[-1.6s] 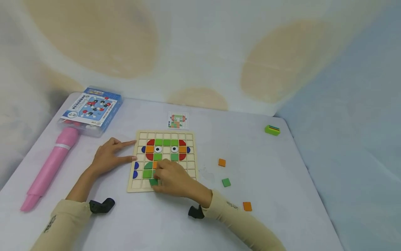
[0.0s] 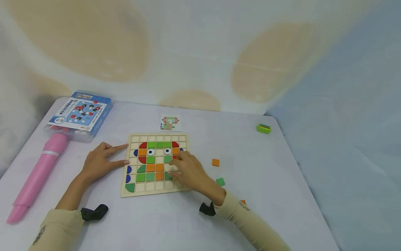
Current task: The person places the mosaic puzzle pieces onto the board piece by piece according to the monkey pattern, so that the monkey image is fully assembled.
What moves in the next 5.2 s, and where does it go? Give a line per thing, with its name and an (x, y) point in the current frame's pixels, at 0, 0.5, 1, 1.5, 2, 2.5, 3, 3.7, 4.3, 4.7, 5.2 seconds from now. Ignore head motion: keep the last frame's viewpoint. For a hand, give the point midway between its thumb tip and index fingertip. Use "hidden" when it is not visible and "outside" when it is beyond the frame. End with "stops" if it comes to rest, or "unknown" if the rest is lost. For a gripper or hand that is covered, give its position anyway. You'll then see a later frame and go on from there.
orange square tile: (216, 162) (215, 163) (168, 177) (141, 186) stops
green square tile: (221, 182) (221, 182) (221, 182) (221, 182) (221, 182) (221, 182) (219, 181) (149, 186) stops
right hand: (171, 170) (215, 165) (169, 178) (143, 187) (144, 187) (206, 174) (218, 182) (153, 187) (174, 183) (231, 194) (242, 205)

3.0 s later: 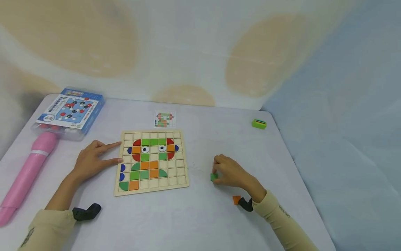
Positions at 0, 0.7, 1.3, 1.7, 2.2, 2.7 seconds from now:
green square tile: (214, 177) (144, 184) stops
orange square tile: (237, 200) (237, 200) (237, 200) (237, 200) (235, 199) (183, 184)
right hand: (213, 178) (148, 185) (169, 181) (227, 190) (237, 200) (193, 186)

